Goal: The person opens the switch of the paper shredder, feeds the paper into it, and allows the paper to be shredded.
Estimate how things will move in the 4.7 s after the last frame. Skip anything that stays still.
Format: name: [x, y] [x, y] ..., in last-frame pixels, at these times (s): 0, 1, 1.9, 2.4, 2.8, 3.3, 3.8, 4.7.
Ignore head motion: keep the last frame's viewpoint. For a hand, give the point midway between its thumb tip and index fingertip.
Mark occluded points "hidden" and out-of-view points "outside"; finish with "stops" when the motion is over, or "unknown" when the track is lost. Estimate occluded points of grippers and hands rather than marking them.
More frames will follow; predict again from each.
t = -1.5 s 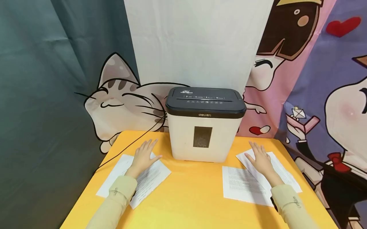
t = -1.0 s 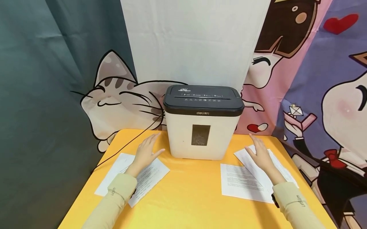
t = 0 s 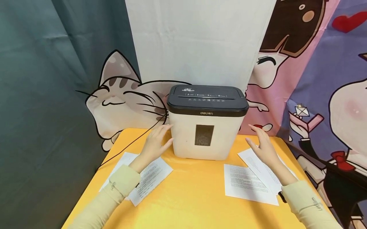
left hand: [172, 132] [185, 114] [185, 95] [187, 93] [189, 92] [188, 93] stops
right hand: [247, 132] [239, 117] [232, 98] stops

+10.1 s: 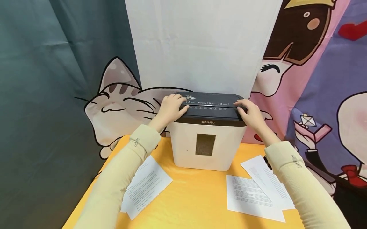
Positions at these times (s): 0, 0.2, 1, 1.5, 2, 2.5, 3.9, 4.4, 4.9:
printed white paper sheet: [143, 186] [143, 186] [143, 186] [143, 186] [143, 186] [143, 186] [143, 187] [144, 189] [151, 184]
left hand: [187, 103] [184, 107] [167, 130] [146, 153] [136, 166] [132, 177] [126, 190] [125, 186] [131, 184]
right hand: [237, 106] [236, 107] [224, 129] [214, 148] [193, 164] [177, 174] [167, 180] [170, 181] [176, 175]

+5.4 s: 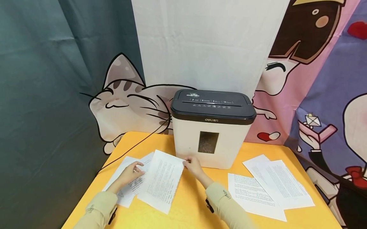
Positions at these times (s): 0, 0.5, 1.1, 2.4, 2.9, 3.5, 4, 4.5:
printed white paper sheet: [161, 180] [166, 170] [172, 168] [191, 127] [199, 113] [203, 106] [201, 105] [206, 106]
left hand: [143, 170] [152, 157] [155, 155] [158, 134] [171, 125] [186, 108] [185, 106] [188, 104]
right hand: [183, 164] [189, 155] [194, 149] [225, 125] [234, 120] [237, 117] [233, 120] [238, 112]

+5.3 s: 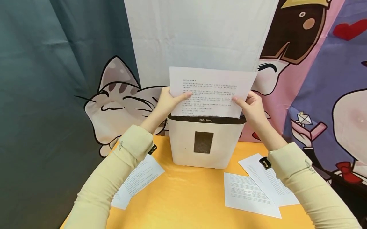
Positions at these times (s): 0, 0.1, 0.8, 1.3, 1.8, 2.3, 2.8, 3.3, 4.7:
printed white paper sheet: [209, 94] [210, 92] [213, 83] [212, 84] [210, 87] [209, 88] [209, 89] [206, 90] [207, 97]
left hand: [191, 91] [191, 89] [188, 78] [189, 79] [188, 82] [187, 84] [188, 85] [185, 85] [183, 91]
right hand: [232, 94] [232, 93] [237, 83] [241, 85] [236, 89] [235, 91] [235, 90] [232, 92] [233, 96]

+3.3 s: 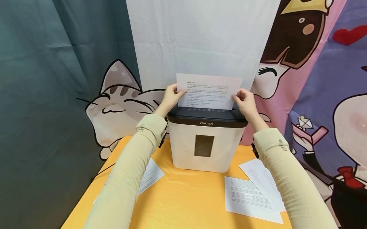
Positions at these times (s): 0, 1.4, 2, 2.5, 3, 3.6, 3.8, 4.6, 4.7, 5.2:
printed white paper sheet: [207, 93] [208, 100] [207, 102] [207, 104] hidden hidden hidden hidden hidden hidden
left hand: [186, 88] [184, 94] [183, 96] [184, 98] [183, 99] [174, 102] [169, 106] [152, 134] [149, 137] [140, 155]
right hand: [233, 95] [234, 100] [235, 100] [231, 99] [228, 99] [225, 101] [224, 102] [212, 119] [210, 122] [191, 138]

